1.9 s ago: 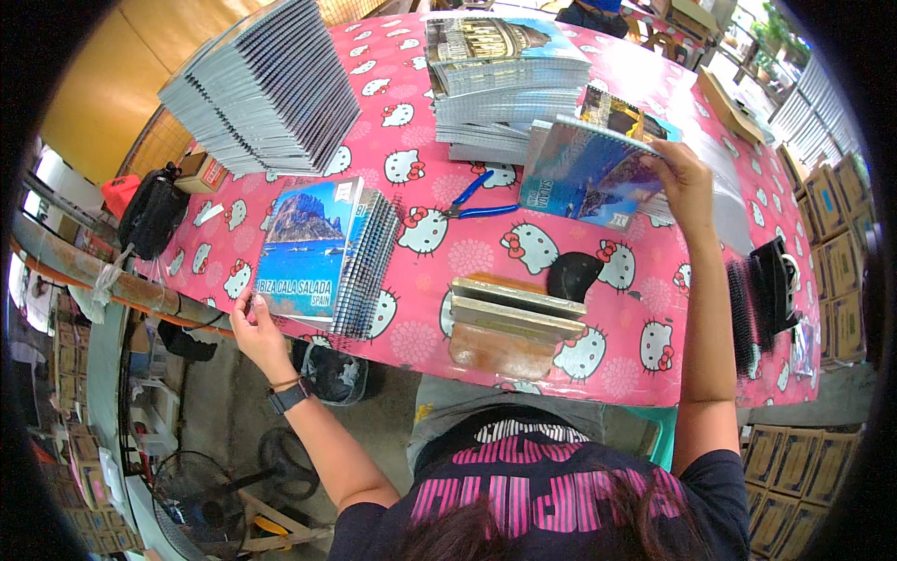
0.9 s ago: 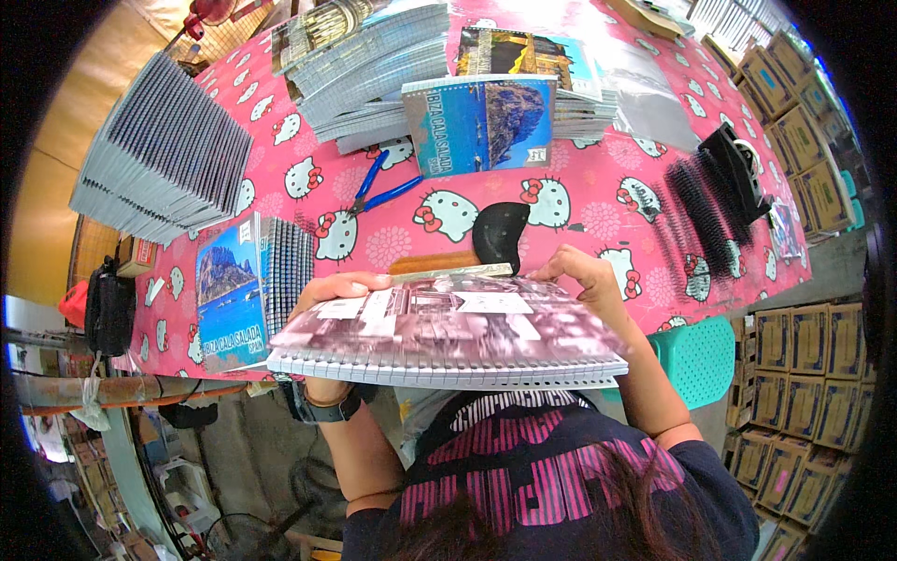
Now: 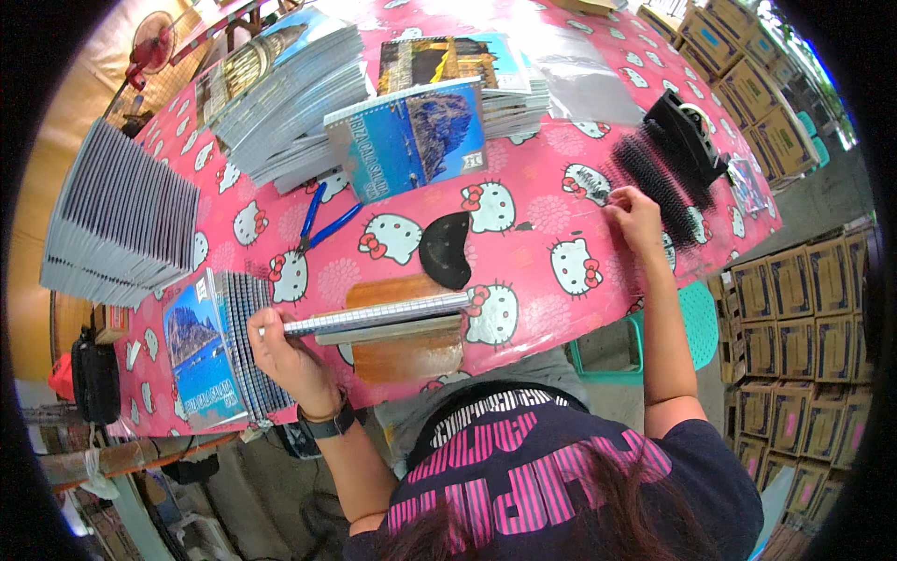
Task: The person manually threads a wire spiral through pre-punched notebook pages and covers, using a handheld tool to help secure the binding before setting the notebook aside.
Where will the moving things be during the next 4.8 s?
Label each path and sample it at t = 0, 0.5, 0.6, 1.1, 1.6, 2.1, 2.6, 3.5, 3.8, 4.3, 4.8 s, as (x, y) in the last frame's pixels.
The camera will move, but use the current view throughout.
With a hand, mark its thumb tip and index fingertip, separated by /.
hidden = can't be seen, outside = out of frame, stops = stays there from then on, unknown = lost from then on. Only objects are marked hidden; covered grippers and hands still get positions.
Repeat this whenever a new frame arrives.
blue Ibiza notebook: (367, 314) (355, 316) (353, 315) (355, 307) (359, 317) (346, 322) (360, 313) (362, 317) (351, 316) (383, 311) (389, 316)
black rubber pad tool: (446, 250) (446, 250) (446, 250) (446, 250) (446, 250) (478, 245) (484, 247) (432, 274) (420, 259) (405, 270) (356, 308)
black wire spiral: (634, 224) (548, 231) (520, 280) (529, 273) (521, 294) (511, 317) (515, 303) (498, 303) (474, 302) (504, 291) (451, 305)
left hand: (265, 313)/(268, 298) (466, 310)/(427, 274) (465, 299)/(439, 276) (466, 294)/(443, 257) (467, 311)/(457, 287) (465, 321)/(450, 303) (427, 315)/(402, 300) (426, 321)/(371, 269) (398, 317)/(308, 279) (329, 326)/(287, 301) (299, 329)/(289, 291)
right hand: (608, 209)/(614, 194) (558, 240)/(541, 202) (510, 285)/(484, 257) (500, 291)/(486, 276) (492, 282)/(462, 248) (504, 252)/(477, 219) (489, 276)/(481, 234) (465, 299)/(440, 278) (432, 276)/(427, 256) (418, 279)/(407, 265) (366, 296)/(366, 291)

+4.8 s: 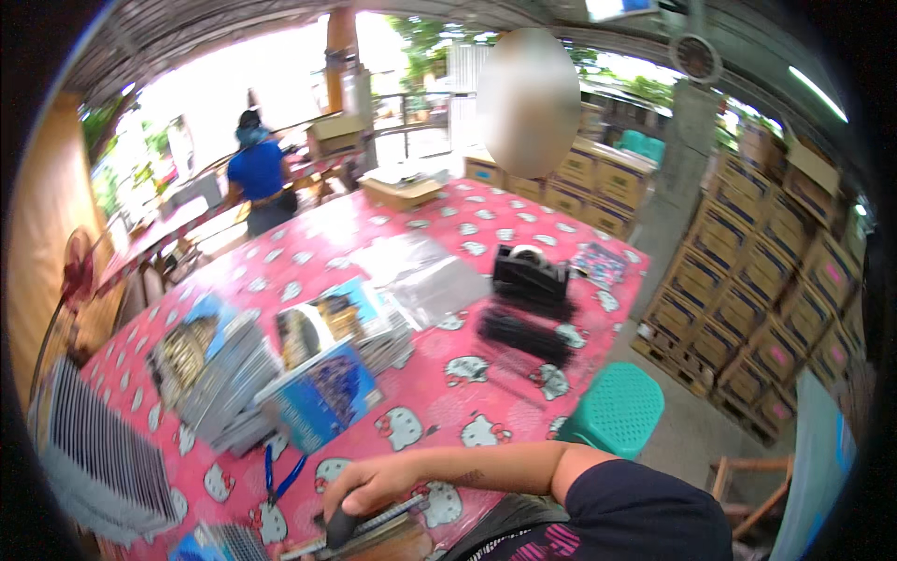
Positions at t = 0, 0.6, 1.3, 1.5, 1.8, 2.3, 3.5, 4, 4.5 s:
blue Ibiza notebook: (367, 527) (362, 519) (360, 531) hidden hidden hidden outside outside outside
black rubber pad tool: (341, 525) (327, 503) (357, 486) (365, 482) stops
black wire spiral: (409, 505) (388, 510) (361, 531) (442, 478) hidden hidden outside outside outside
left hand: (302, 551)/(282, 526) (293, 557)/(293, 534) (320, 547)/(309, 530) (333, 535)/(320, 522) (329, 537)/(321, 527) (322, 545)/(291, 536) outside outside (258, 557)/(210, 560)
right hand: (344, 516)/(343, 513) (329, 516)/(326, 511) (368, 520)/(339, 499) (348, 541)/(334, 526) (337, 543)/(318, 528) (327, 549)/(300, 531) (204, 509)/(207, 499) (208, 518)/(195, 500) (338, 379)/(322, 372)

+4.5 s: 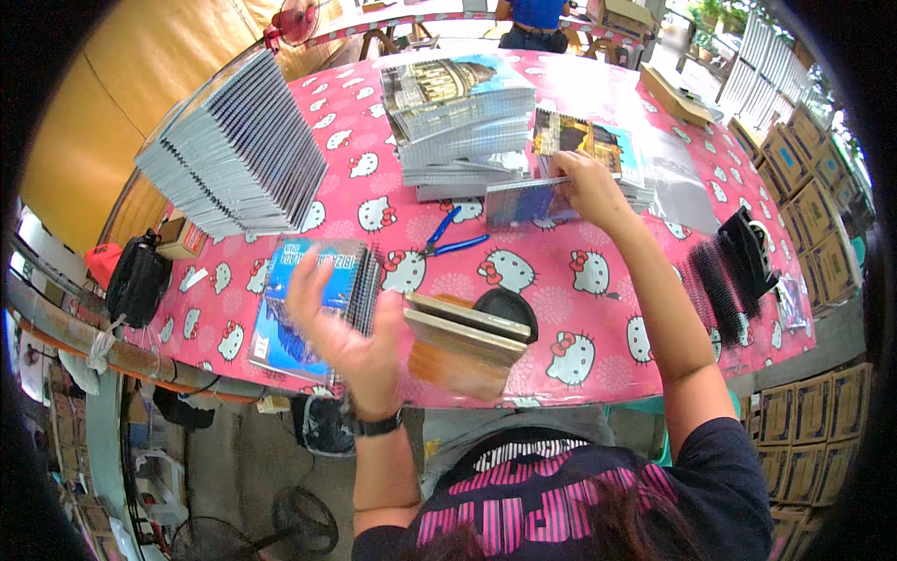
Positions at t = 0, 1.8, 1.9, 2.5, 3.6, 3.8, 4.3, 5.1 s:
blue Ibiza notebook: (535, 202) (470, 323) (471, 324) (449, 313) (450, 305) (434, 306) (443, 308) hidden
black wire spiral: hidden (684, 301) (684, 299) hidden (575, 325) (566, 333) (571, 329) hidden
left hand: (382, 288)/(321, 264) (391, 295)/(397, 293) (393, 296)/(398, 291) (517, 330)/(503, 301) (514, 331)/(525, 311) (510, 327)/(522, 316) (521, 334)/(526, 327) (597, 330)/(594, 315)
right hand: (562, 185)/(555, 169) (660, 295)/(667, 276) (659, 295)/(666, 275) (540, 353)/(539, 317) (555, 336)/(551, 310) (550, 340)/(542, 319) (554, 337)/(544, 321) (617, 371)/(637, 343)

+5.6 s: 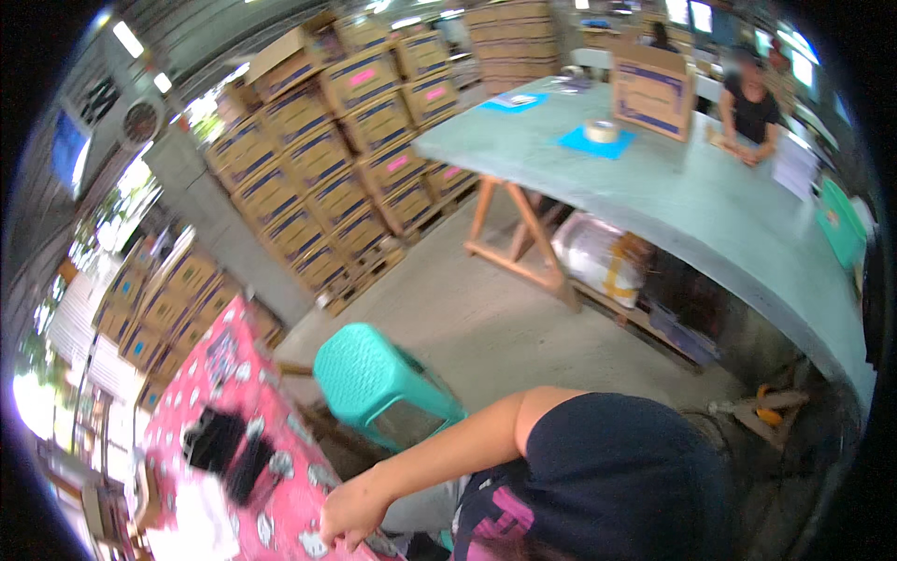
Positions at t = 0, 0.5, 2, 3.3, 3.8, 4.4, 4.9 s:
right hand: (357, 554)/(334, 549) outside (362, 555)/outside outside outside outside outside

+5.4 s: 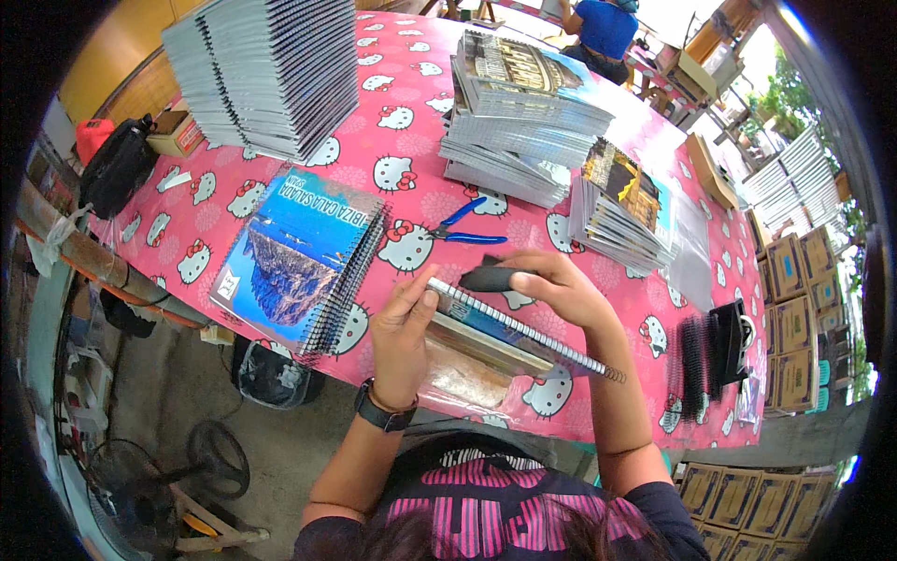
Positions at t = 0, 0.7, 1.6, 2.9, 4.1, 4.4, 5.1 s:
blue Ibiza notebook: (512, 325) (467, 308) (509, 342) (565, 365) (301, 260) (291, 255) (302, 247)
black rubber pad tool: (493, 276) (497, 326) (487, 287) (521, 288) stops
black wire spiral: (540, 338) hidden (523, 339) hidden (356, 283) (345, 280) (354, 269)
left hand: (433, 296)/(432, 267) (449, 285)/(452, 267) (440, 301)/(441, 271) (524, 347)/(528, 334) (253, 288)/(211, 258) (245, 326)/(215, 225) (406, 353)/(387, 246)
right hand: (530, 296)/(499, 287) (512, 382)/(492, 324) (509, 304)/(488, 285) (549, 356)/(560, 337) (418, 222)/(391, 174) (386, 214)/(345, 170) (661, 223)/(679, 222)

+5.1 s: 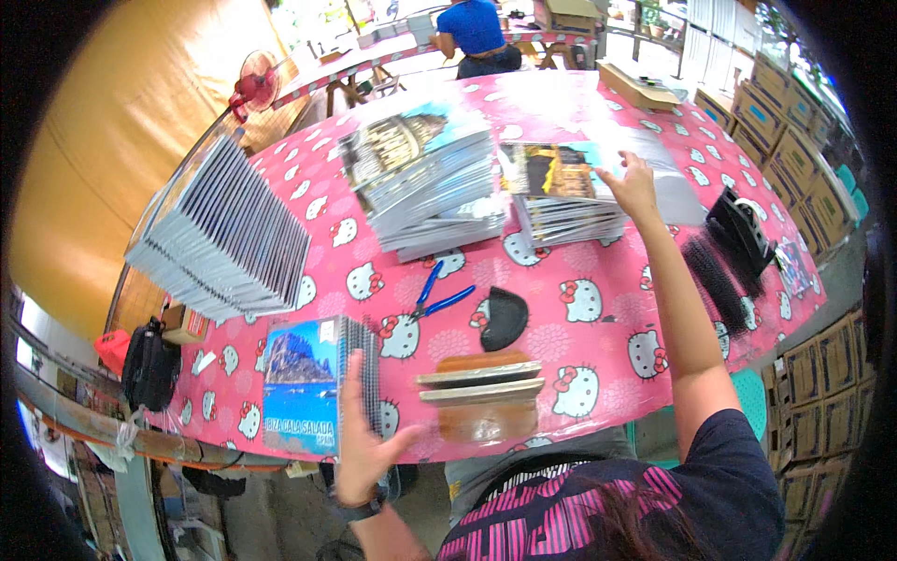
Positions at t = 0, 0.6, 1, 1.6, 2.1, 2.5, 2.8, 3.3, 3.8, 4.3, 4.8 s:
castle cover notebook: (556, 171) (556, 171) (560, 172) (585, 202) (551, 345) (531, 363) (504, 358) (485, 359) (492, 357) (513, 351) (512, 350)
black wire spiral: hidden hidden hidden hidden hidden hidden hidden hidden (686, 303) (631, 342) (632, 334)
wooden binding stand: (484, 397) (534, 381) stops
left hand: (417, 426)/(357, 358) (518, 389)/(480, 333) (517, 403)/(476, 352) (474, 352)/(419, 309) (465, 373)/(461, 356) (459, 397)/(414, 344) (424, 370)/(413, 332) (417, 341)/(422, 337) (438, 352)/(420, 339) (584, 388)/(558, 331) (595, 353)/(579, 319)
right hand: (591, 176)/(610, 161) (600, 180)/(613, 174) (605, 191)/(617, 185) (629, 250)/(627, 224) (612, 356)/(607, 341) (594, 383)/(601, 318) (574, 376)/(570, 315) (645, 282)/(650, 265) (684, 274)/(688, 269) (626, 350)/(608, 324) (616, 345)/(609, 324)

